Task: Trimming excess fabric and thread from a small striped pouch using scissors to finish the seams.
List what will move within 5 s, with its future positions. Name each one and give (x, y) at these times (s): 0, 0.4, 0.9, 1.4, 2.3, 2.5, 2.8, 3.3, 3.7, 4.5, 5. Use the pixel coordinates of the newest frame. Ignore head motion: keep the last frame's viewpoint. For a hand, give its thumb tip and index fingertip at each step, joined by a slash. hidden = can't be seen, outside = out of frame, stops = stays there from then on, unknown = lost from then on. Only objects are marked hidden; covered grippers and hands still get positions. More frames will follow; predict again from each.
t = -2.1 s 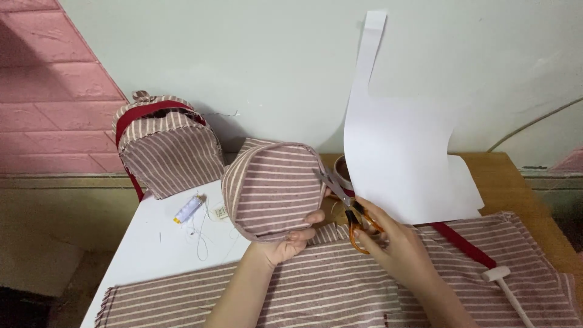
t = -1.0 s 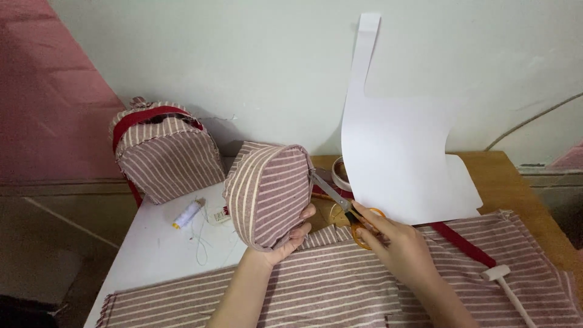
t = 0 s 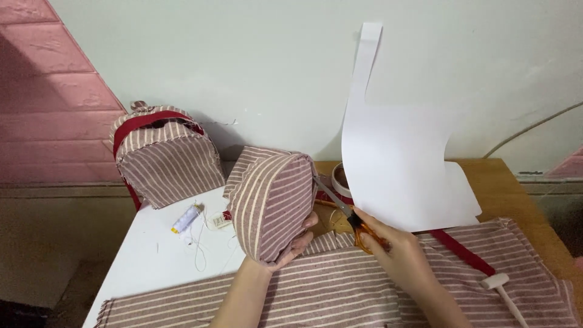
round striped fabric pouch: (273, 208) (272, 208) (269, 206) (265, 207) (253, 203) (251, 203) (251, 202) (250, 202) (252, 202) (253, 202) (256, 204)
orange-handled scissors: (349, 213) (349, 216) (348, 216) (347, 216) (348, 215) (349, 211) (351, 212) (351, 213) (350, 213) (352, 212) (378, 207)
left hand: (294, 207)/(298, 209) (293, 206)/(298, 209) (292, 209)/(296, 213) (289, 209)/(293, 214) (285, 206)/(290, 212) (286, 207)/(290, 213) (287, 206)/(291, 213) (288, 208)/(289, 218) (289, 210)/(290, 219) (292, 212)/(308, 208) (290, 205)/(322, 199)
right hand: (364, 243)/(359, 209) (363, 246)/(356, 209) (362, 246)/(354, 208) (362, 245)/(352, 210) (362, 245)/(358, 207) (365, 241)/(363, 205) (365, 241)/(362, 205) (364, 240)/(361, 206) (365, 238)/(361, 207) (369, 235)/(365, 206) (384, 231)/(388, 203)

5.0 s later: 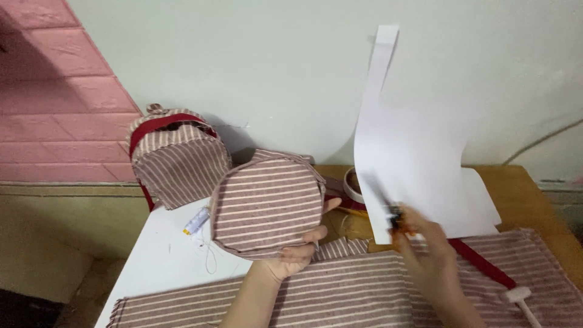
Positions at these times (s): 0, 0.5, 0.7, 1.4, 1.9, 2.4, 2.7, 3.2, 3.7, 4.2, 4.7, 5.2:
round striped fabric pouch: (268, 208) (301, 219) (350, 229) (363, 254) (367, 267) (365, 266) (356, 236) (349, 202) (366, 204) (356, 206) (321, 217) (289, 186)
orange-handled scissors: (392, 213) (412, 211) (425, 212) (433, 218) (425, 219) (422, 218) (428, 218) (434, 216) (446, 219) (455, 227) (415, 227) (384, 229)
left hand: (302, 209)/(335, 204) (313, 207)/(326, 207) (326, 214)/(307, 196) (329, 221)/(338, 215) (331, 222)/(336, 223) (328, 222)/(330, 218) (311, 209)/(322, 203) (300, 203)/(308, 192) (309, 201)/(325, 190) (323, 214)/(298, 183) (307, 211)/(293, 190) (297, 211)/(285, 193)
right hand: (398, 239)/(403, 210) (399, 233)/(396, 210) (402, 235)/(401, 220) (397, 227)/(405, 214) (405, 238)/(396, 224) (396, 231)/(391, 221) (405, 223)/(404, 222) (387, 230)/(402, 216) (403, 227)/(422, 214) (402, 225)/(427, 208) (377, 248)/(393, 212) (365, 256)/(378, 204)

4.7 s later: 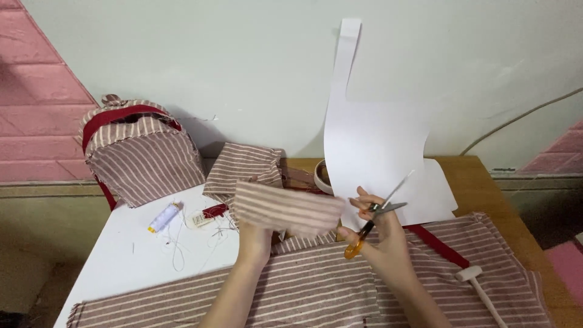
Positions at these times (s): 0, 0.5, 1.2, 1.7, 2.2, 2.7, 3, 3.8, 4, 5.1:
round striped fabric pouch: (288, 208) (257, 178) (282, 166) (280, 173) (294, 184) (300, 196) (288, 192) (291, 192) (295, 197) (301, 220)
orange-handled scissors: (375, 213) (348, 216) (350, 206) (361, 195) (371, 196) (357, 203) (352, 206) (358, 206) (356, 210) (345, 227)
left hand: (274, 202)/(261, 182) (265, 203)/(253, 186) (273, 198)/(238, 178) (260, 189)/(247, 176) (279, 198)/(286, 194) (280, 207)/(290, 199) (279, 203)/(288, 202) (276, 205)/(288, 201) (278, 207)/(290, 203) (299, 229)/(309, 238)
right hand: (341, 234)/(355, 200) (330, 243)/(342, 193) (341, 238)/(353, 205) (359, 228)/(368, 189) (375, 215)/(382, 184) (367, 224)/(364, 190) (362, 229)/(360, 194) (367, 228)/(368, 197) (363, 229)/(364, 198) (346, 240)/(351, 214)

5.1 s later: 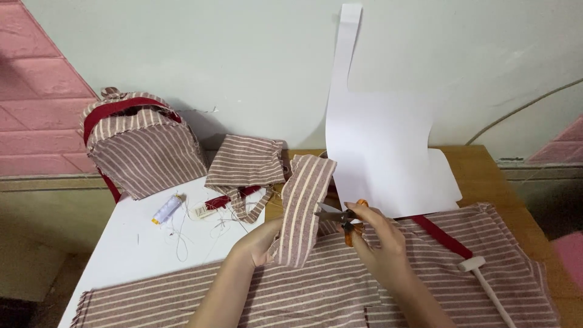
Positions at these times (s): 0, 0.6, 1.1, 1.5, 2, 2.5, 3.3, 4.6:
round striped fabric pouch: (302, 210) (305, 212) (307, 215) (315, 209) (290, 177) (306, 182) (313, 200) (319, 205)
orange-handled scissors: (345, 218) (347, 220) (348, 223) (360, 217) (386, 188) (384, 188) (369, 202) (390, 194)
left hand: (300, 220)/(311, 229) (298, 218)/(308, 220) (298, 219)/(307, 223) (303, 217)/(311, 217) (271, 189)/(266, 176) (272, 197)/(259, 170) (291, 204)/(275, 189) (295, 216)/(281, 195)
right hand: (347, 231)/(352, 205) (353, 233)/(355, 208) (352, 231)/(356, 210) (359, 226)/(369, 207) (370, 210)/(380, 183) (363, 205)/(375, 180) (352, 218)/(360, 189) (363, 208)/(373, 186)

